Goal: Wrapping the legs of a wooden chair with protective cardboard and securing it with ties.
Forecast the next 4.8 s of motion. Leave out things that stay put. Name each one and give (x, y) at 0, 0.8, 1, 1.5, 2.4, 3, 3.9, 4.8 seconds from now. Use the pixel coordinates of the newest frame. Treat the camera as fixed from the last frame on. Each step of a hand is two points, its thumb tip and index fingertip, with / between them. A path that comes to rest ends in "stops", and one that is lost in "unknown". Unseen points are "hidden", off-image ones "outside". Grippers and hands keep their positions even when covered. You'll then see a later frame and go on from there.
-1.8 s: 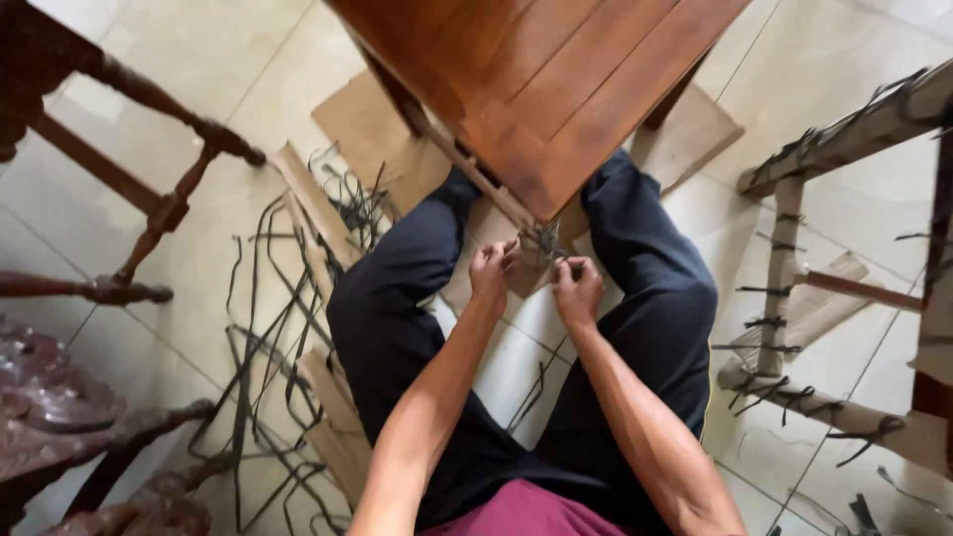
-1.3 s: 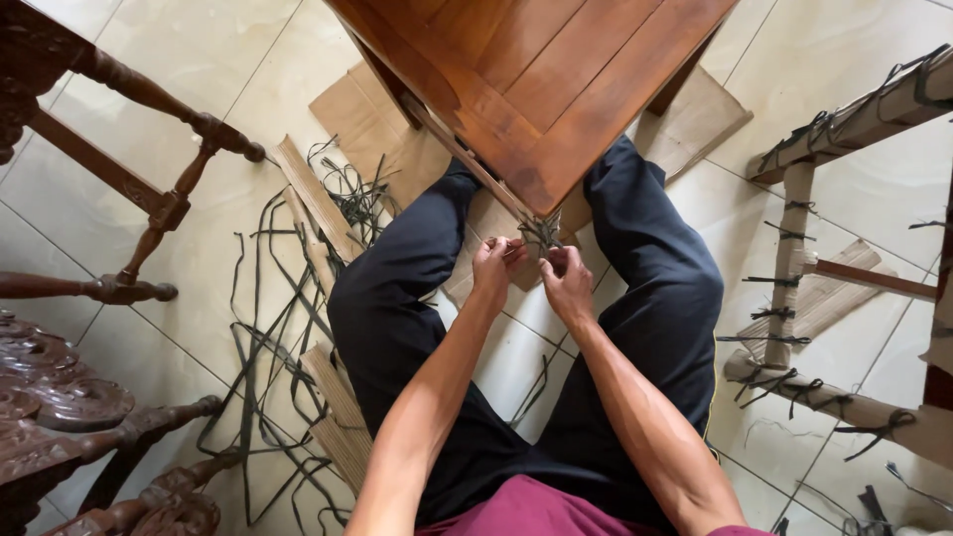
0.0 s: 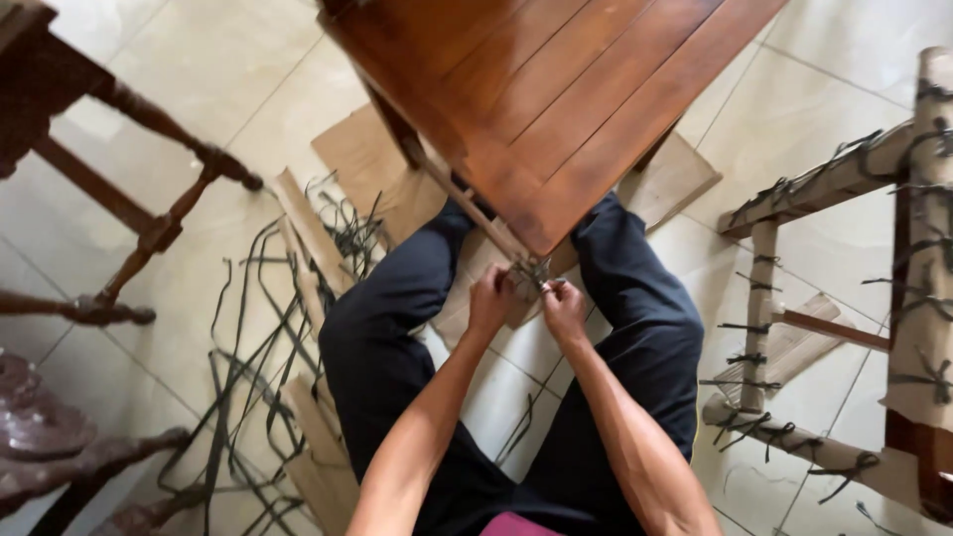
left hand: (508, 276)/(507, 275) (519, 276)/(524, 270) (525, 278)/(523, 273) (521, 275)/(520, 281) (530, 283)/(524, 289) (525, 292)/(526, 294) (525, 298)/(526, 304) (528, 297)/(525, 291)
right hand: (545, 286)/(544, 287) (544, 289)/(542, 293) (544, 289)/(541, 292) (539, 293)/(534, 293) (528, 299)/(530, 304) (537, 289)/(534, 292) (532, 290)/(531, 299) (532, 291)/(529, 300)

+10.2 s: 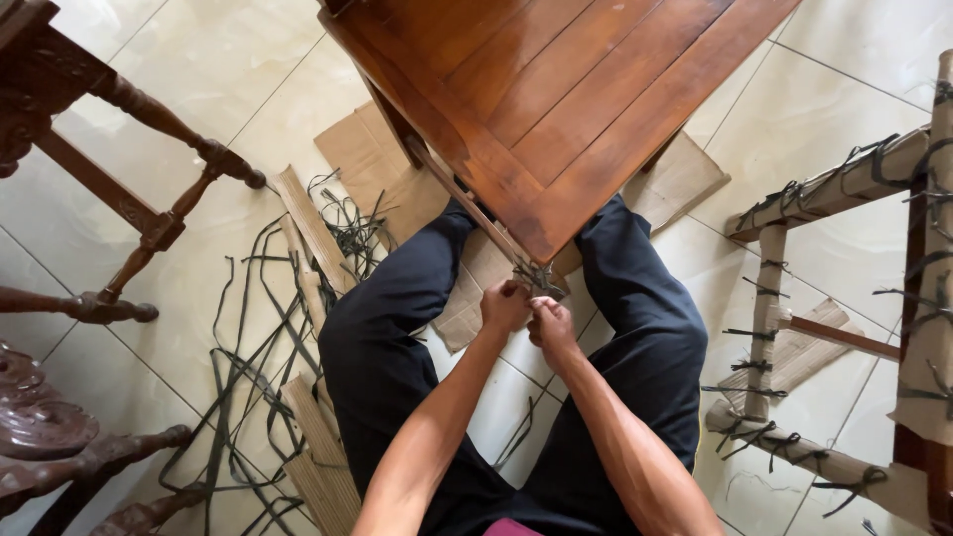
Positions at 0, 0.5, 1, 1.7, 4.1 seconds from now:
black tie strip: (530, 298) (530, 302) (534, 298) (534, 294) (546, 276)
left hand: (524, 289)/(527, 290) (524, 296)/(528, 301) (524, 296)/(526, 308) (536, 296)/(529, 296) (396, 391)/(401, 383)
right hand: (537, 300)/(532, 304) (532, 306)/(524, 311) (537, 300)/(534, 303) (535, 293)/(529, 304) (714, 348)/(736, 340)

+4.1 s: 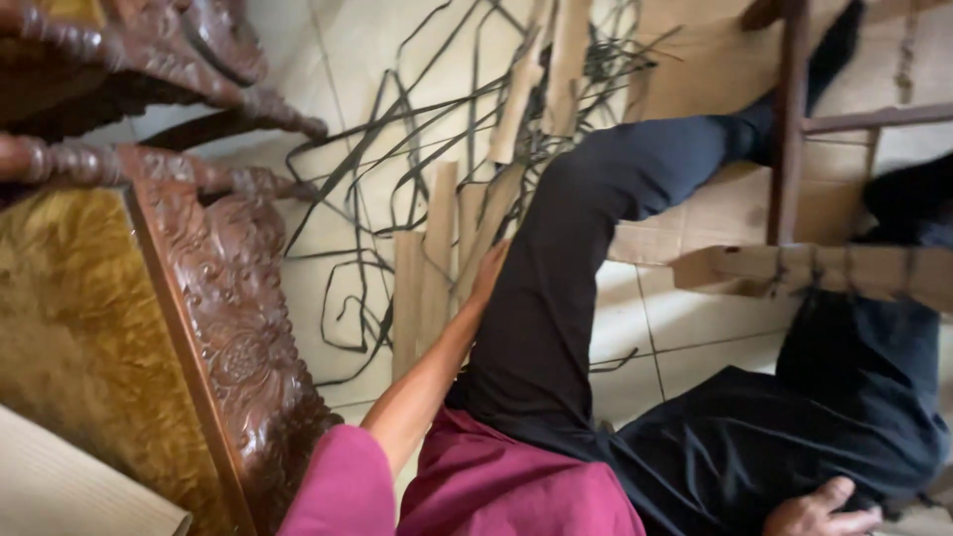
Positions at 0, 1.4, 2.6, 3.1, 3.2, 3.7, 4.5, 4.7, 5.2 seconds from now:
black tie strip: hidden (435, 135) (652, 323) (652, 320) (652, 319) (651, 280) (714, 295) stops
left hand: (517, 248)/(523, 243) (441, 136)/(445, 123) (645, 285)/(651, 278) (641, 277)/(647, 272) (640, 277)/(646, 272) (643, 263)/(642, 252) (706, 286)/(732, 259) (705, 296)/(736, 285) (701, 284)/(699, 282)
right hand: (841, 480)/(866, 492) (831, 459)/(872, 495) (667, 361)/(650, 365) (658, 353)/(654, 356) (660, 353)/(654, 355) (739, 374)/(731, 371) (828, 321)/(819, 318) (808, 320)/(800, 318) (763, 326)/(757, 325)

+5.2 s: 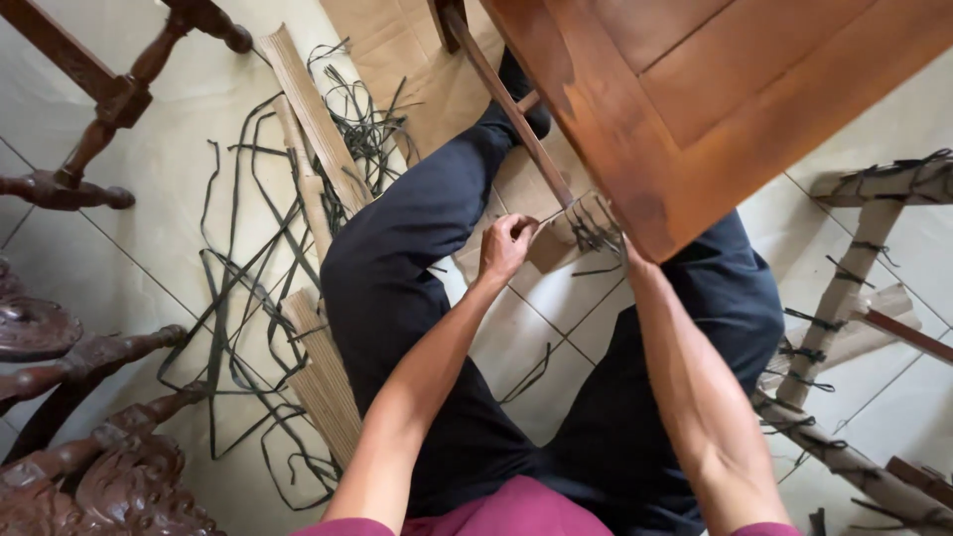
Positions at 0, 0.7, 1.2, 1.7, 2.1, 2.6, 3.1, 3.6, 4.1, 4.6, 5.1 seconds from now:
black tie strip: (554, 217) (545, 240) (536, 239) (539, 232) (541, 232) (544, 233) (543, 231) (550, 230) (549, 219) (546, 217) (552, 212)
left hand: (533, 224)/(532, 222) (525, 244)/(520, 245) (523, 253)/(520, 249) (523, 260)/(525, 260) (529, 268)/(529, 266) (538, 277)/(541, 275) (533, 242)/(530, 237) (546, 226)/(543, 216) (541, 209)/(542, 220) (516, 186)/(522, 191) (511, 184)/(518, 190)
right hand: (615, 214)/(613, 216) (559, 250)/(564, 250) (547, 247)/(554, 243) (550, 238)/(556, 233) (557, 233)/(558, 224) (546, 230)/(545, 223) (546, 239)/(542, 225) (551, 234)/(555, 228) (560, 225)/(564, 228) (581, 231)/(577, 235) (594, 230)/(603, 225)

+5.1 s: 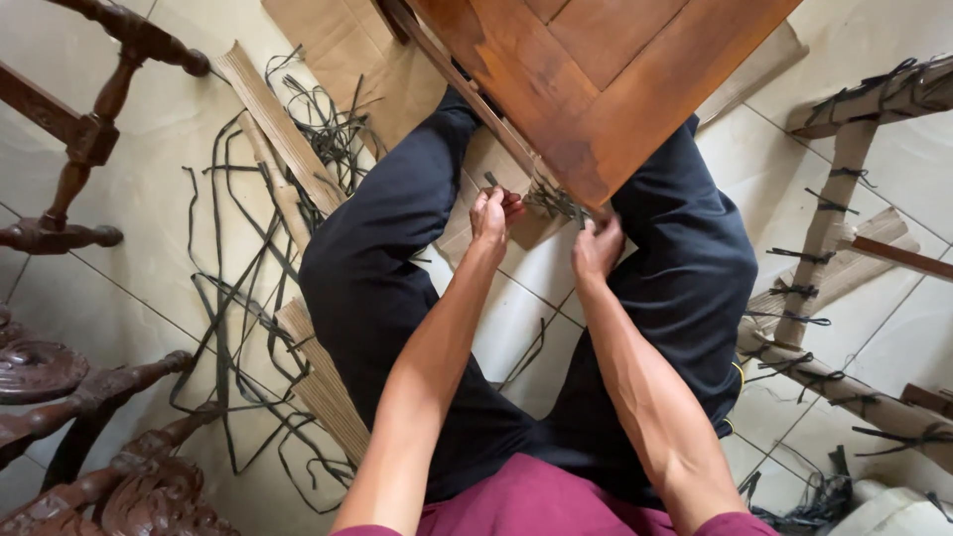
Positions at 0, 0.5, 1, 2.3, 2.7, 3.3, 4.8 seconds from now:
left hand: (497, 184)/(505, 189) (507, 187)/(509, 201) (509, 194)/(504, 192) (529, 207)/(528, 209) (539, 215)/(527, 213) (528, 213)/(524, 210) (533, 212)/(524, 203)
right hand: (587, 218)/(595, 211) (555, 212)/(552, 225) (554, 210)/(552, 228) (539, 226)/(537, 233) (549, 218)/(546, 220) (543, 222)/(542, 217) (556, 212)/(551, 216)

